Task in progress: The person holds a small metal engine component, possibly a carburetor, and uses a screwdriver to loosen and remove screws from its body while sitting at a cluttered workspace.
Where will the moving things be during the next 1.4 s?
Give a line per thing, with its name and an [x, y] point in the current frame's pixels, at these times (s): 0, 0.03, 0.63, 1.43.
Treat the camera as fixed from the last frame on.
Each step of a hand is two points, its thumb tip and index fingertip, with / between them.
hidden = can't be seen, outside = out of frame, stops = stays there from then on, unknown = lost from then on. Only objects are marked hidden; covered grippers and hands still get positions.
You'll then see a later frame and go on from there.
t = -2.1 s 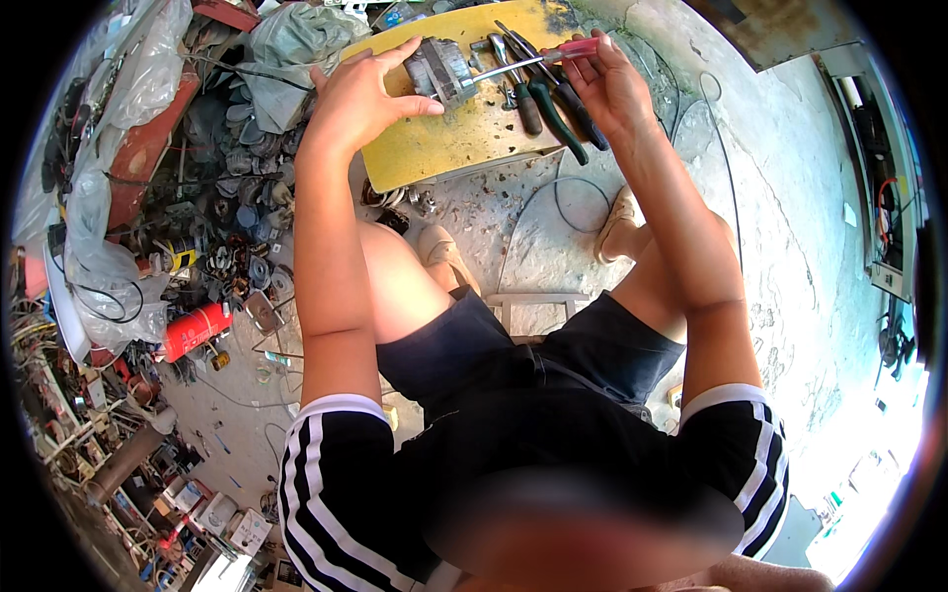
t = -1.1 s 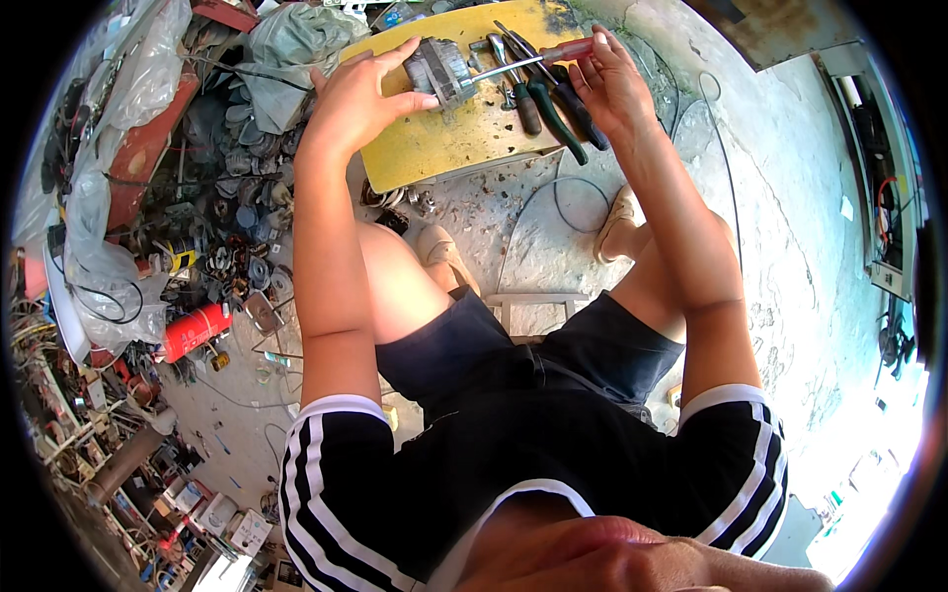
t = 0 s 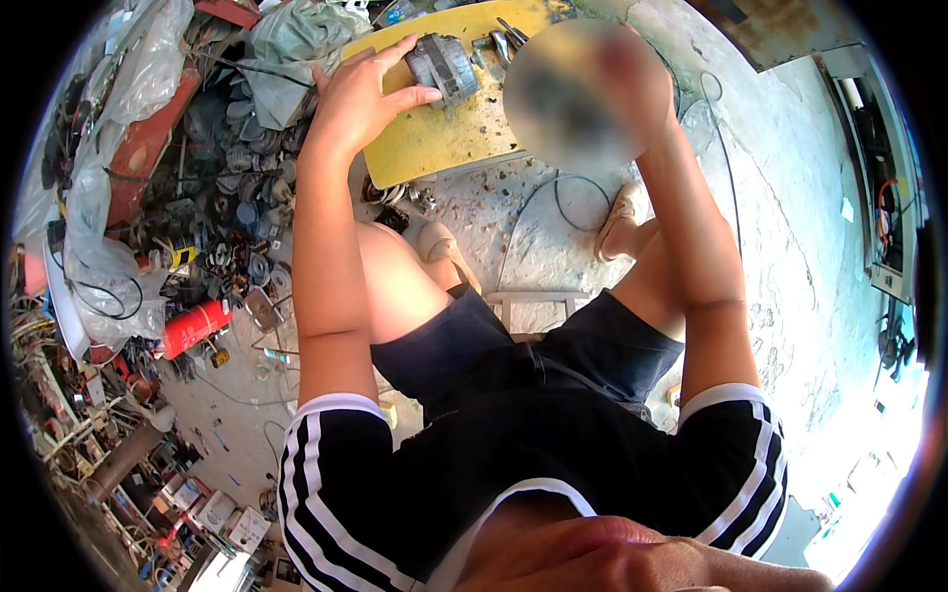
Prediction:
left hand: [430, 96]/[410, 39] [430, 96]/[409, 39] [436, 102]/[422, 88] [401, 137]/[394, 129]
right hand: [610, 38]/[596, 25] [603, 40]/[589, 28] [522, 115]/[525, 103] [504, 104]/[499, 103]

